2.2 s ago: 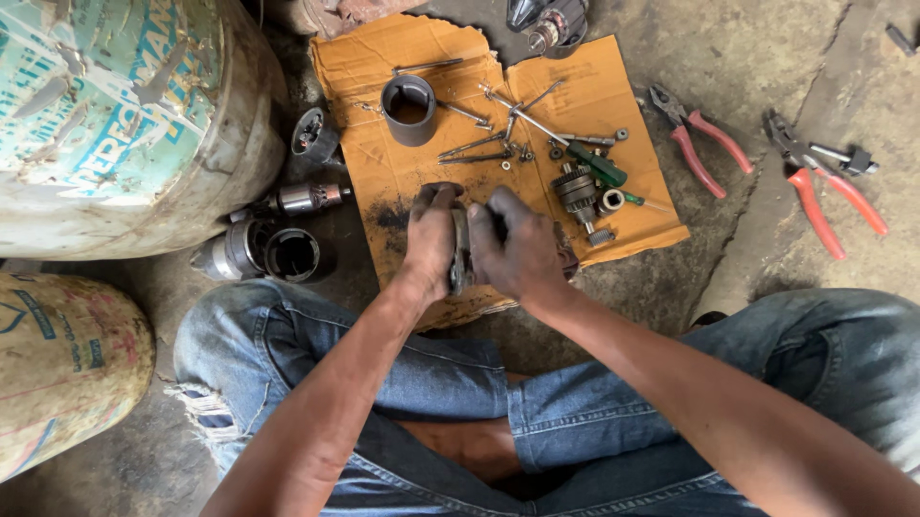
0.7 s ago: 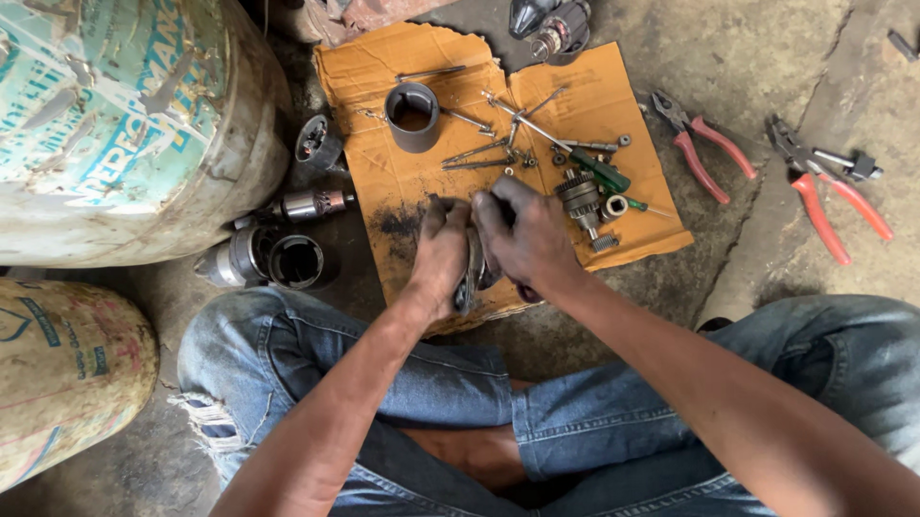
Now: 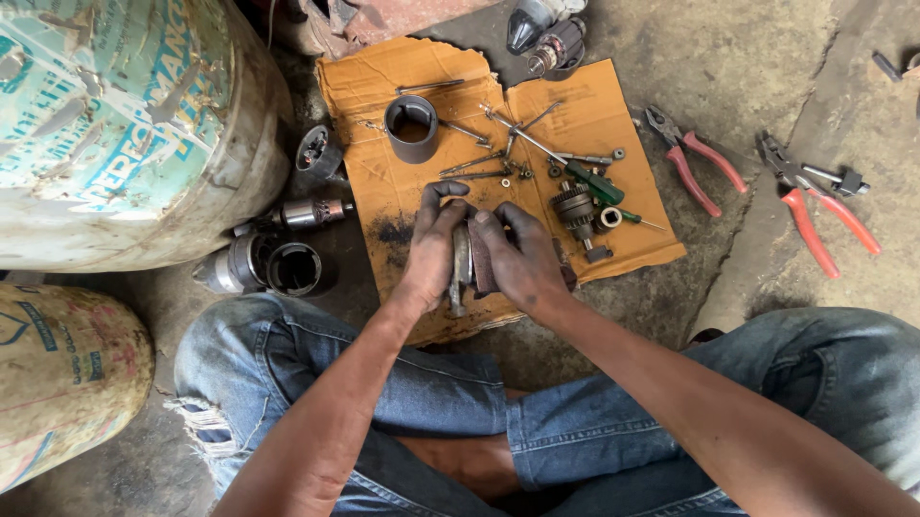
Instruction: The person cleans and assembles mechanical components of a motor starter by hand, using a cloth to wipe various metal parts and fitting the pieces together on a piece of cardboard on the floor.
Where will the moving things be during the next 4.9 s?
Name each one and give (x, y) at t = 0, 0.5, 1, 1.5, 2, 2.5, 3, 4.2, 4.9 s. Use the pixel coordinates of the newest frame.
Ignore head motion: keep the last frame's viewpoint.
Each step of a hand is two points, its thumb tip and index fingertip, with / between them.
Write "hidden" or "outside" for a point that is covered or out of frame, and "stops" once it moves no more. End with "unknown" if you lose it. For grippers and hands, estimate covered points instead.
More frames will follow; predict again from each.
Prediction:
round metal starter housing: (460, 261) (459, 259) (461, 259) (471, 266) (457, 262) (445, 248) (447, 240) (459, 247) (471, 274)
left hand: (455, 206)/(451, 190) (444, 203)/(454, 205) (444, 215)/(462, 214) (455, 213)/(473, 222) (447, 210)/(470, 225) (436, 207)/(466, 223) (439, 191)/(461, 204) (432, 173)/(461, 230) (459, 190)/(452, 177)
right hand: (481, 213)/(484, 221) (478, 218)/(485, 240) (478, 219)/(487, 239) (480, 207)/(491, 226) (470, 206)/(480, 216) (466, 207)/(475, 218) (468, 205)/(478, 218) (470, 197)/(472, 208) (485, 193)/(490, 204)

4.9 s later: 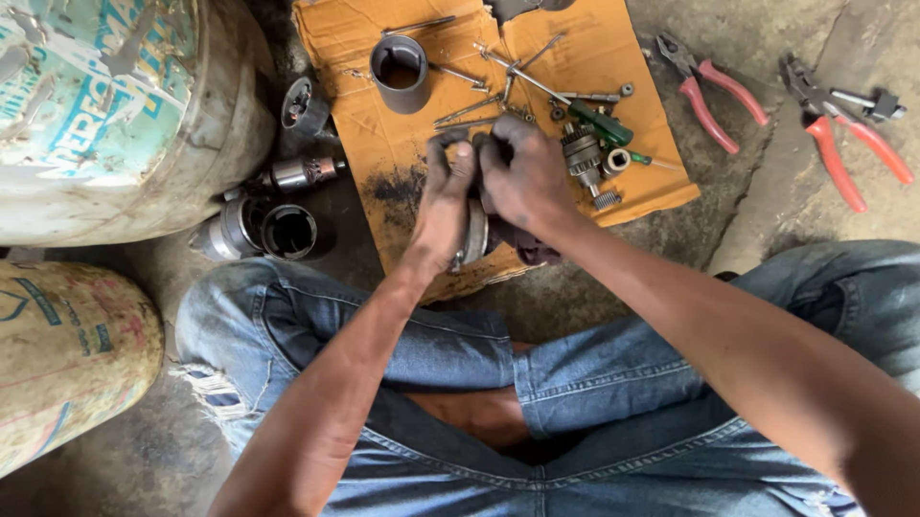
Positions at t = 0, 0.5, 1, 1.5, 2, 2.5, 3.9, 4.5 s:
round metal starter housing: (473, 230) (465, 225) (461, 229) (450, 227) (466, 236) (438, 213) (437, 186) (449, 194)
dark maroon cloth: (525, 244) (525, 244) (525, 244) (525, 244) (525, 244) (525, 244) (473, 184) (515, 178)
left hand: (454, 140)/(448, 129) (450, 148)/(449, 133) (461, 151)/(435, 115) (446, 152)/(415, 108) (454, 153)/(435, 117) (407, 131)/(436, 139) (466, 203)/(448, 173) (450, 213)/(447, 192)
right hand: (482, 142)/(488, 154) (477, 166)/(487, 184) (485, 186)/(490, 197) (488, 180)/(495, 196) (475, 179)/(484, 196) (501, 142)/(512, 157) (500, 180)/(483, 161) (525, 186)/(505, 162)

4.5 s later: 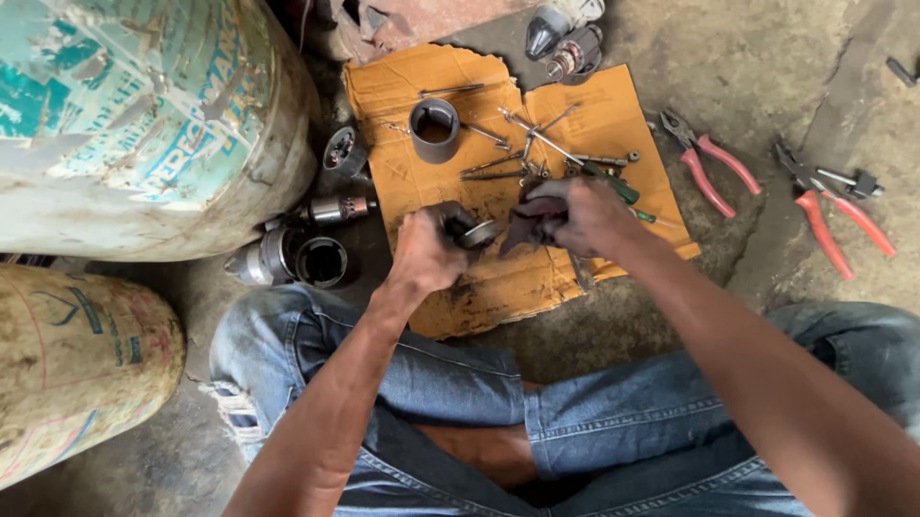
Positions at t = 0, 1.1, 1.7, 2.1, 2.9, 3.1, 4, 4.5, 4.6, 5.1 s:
round metal starter housing: (471, 233) (469, 226) (465, 225) (464, 224) (470, 224) (474, 231) (478, 246) (458, 228) (453, 223) (471, 235)
dark maroon cloth: (535, 223) (527, 222) (527, 222) (527, 222) (525, 225) (533, 214) (540, 193) (535, 211) (549, 242) (551, 314)
blue oil can: hidden hidden (698, 79) (644, 83) (667, 67) stops
left hand: (472, 250)/(470, 230) (468, 245)/(466, 222) (471, 243)/(466, 225) (470, 243)/(467, 225) (484, 240)/(473, 226) (487, 248)/(477, 230) (475, 270)/(476, 246) (470, 249)/(467, 234) (466, 239)/(459, 229) (484, 252)/(473, 235)
right hand: (544, 231)/(526, 207) (721, 320)/(723, 320) outside (619, 15)/(608, 17) (550, 212)/(549, 164) (528, 230)/(527, 210) (541, 186)/(525, 185) (533, 233)/(542, 212) (559, 264)/(569, 245) (527, 229)/(546, 228)

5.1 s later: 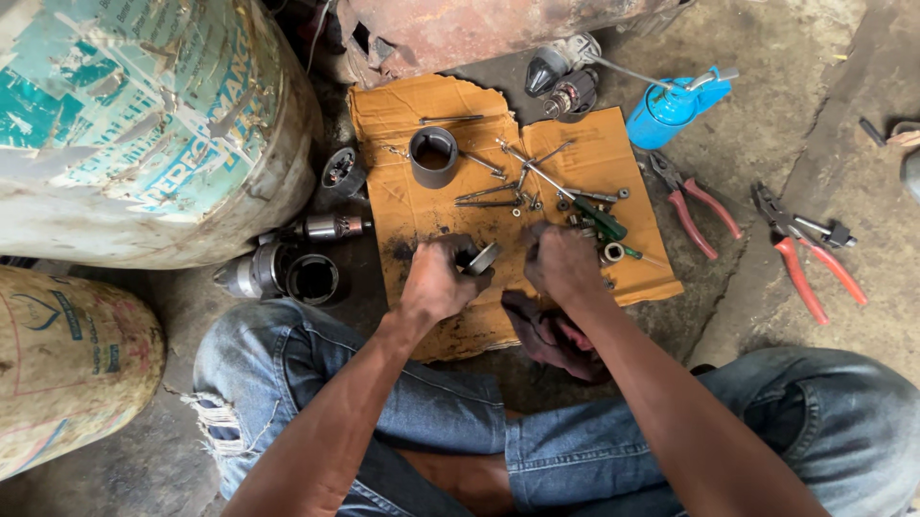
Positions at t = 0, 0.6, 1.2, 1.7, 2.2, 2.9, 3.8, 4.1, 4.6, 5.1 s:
round metal starter housing: (476, 260) (463, 256) (457, 257) (471, 255) (473, 256) (469, 260) (473, 261) (468, 260) (456, 259) (459, 258)
small piece of sandpaper: hidden hidden hidden hidden hidden hidden (517, 240) (496, 252) hidden hidden
left hand: (487, 277)/(477, 261) (470, 275)/(476, 262) (469, 273)/(470, 261) (483, 276)/(472, 261) (479, 279)/(471, 260) (484, 271)/(478, 260) (484, 285)/(472, 265) (479, 283)/(474, 261) stops
right hand: (529, 256)/(546, 255) (496, 277)/(472, 254) (505, 289)/(479, 271) (513, 279)/(484, 254) (516, 286)/(495, 259) (516, 267)/(487, 256) (525, 248)/(520, 214) (488, 259)/(494, 240) (484, 267)/(475, 248) (480, 285)/(477, 270)

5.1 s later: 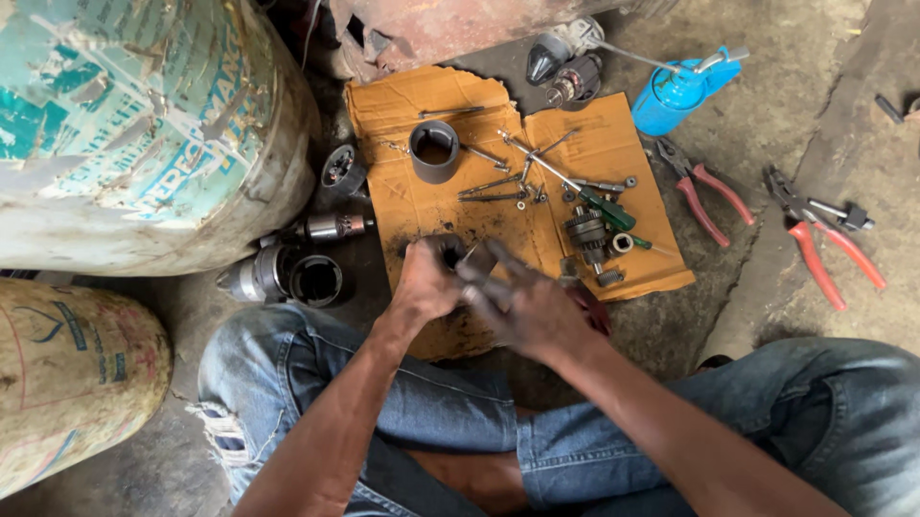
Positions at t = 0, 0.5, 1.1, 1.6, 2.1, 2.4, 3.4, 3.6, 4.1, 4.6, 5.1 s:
round metal starter housing: (456, 257) (465, 262) (468, 253) (467, 254) (464, 249) (466, 255) (466, 250) (469, 249) (468, 245) (465, 245) (435, 246)
small piece of sandpaper: hidden hidden hidden hidden hidden hidden hidden hidden (498, 232) (492, 230) (468, 229)
left hand: (473, 282)/(468, 266) (476, 285)/(466, 271) (476, 273)/(479, 248) (472, 271)/(471, 236) (475, 267)/(473, 237) (485, 263)/(472, 249) (490, 258)/(488, 227) (491, 257)/(488, 228) (489, 255)/(486, 232) (454, 221)/(476, 208) (408, 204)/(465, 222)
right hand: (477, 285)/(474, 269) (489, 273)/(489, 259) (513, 240)/(499, 223) (513, 273)/(481, 239) (513, 284)/(474, 251) (519, 275)/(489, 244) (530, 268)/(492, 229) (536, 256)/(499, 220) (531, 262)/(500, 228) (499, 247)/(490, 223) (481, 248)/(472, 229)

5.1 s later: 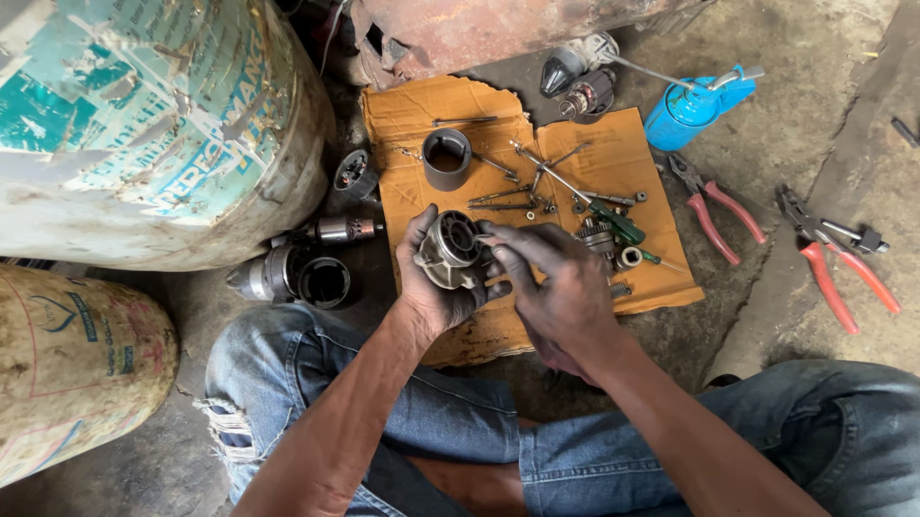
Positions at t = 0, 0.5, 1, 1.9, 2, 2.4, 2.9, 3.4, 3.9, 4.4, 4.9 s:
round metal starter housing: (451, 250) (447, 249) (447, 250) (439, 244) (441, 245) (450, 247) (458, 250) (455, 247) (455, 249) (472, 262) (469, 283)
small piece of sandpaper: (487, 234) hidden hidden hidden hidden (516, 228) (492, 259) (500, 247) (493, 272) (520, 236) (491, 261)
left hand: (427, 207)/(483, 227) (430, 233)/(462, 222) (424, 235)/(458, 220) (394, 205)/(443, 198) (396, 206)/(444, 194) (415, 208)/(460, 191) (430, 212)/(475, 213) (426, 211)/(471, 210) (424, 213)/(468, 211) (460, 210)/(492, 229) (475, 229)/(502, 245)
right hand: (500, 253)/(491, 234) (489, 294)/(457, 285) (529, 274)/(498, 255) (464, 299)/(471, 285) (475, 287)/(481, 264) (522, 244)/(519, 227) (500, 269)/(495, 263) (508, 265)/(504, 256) (507, 281)/(503, 270) (532, 242)/(523, 230) (507, 262)/(506, 250)

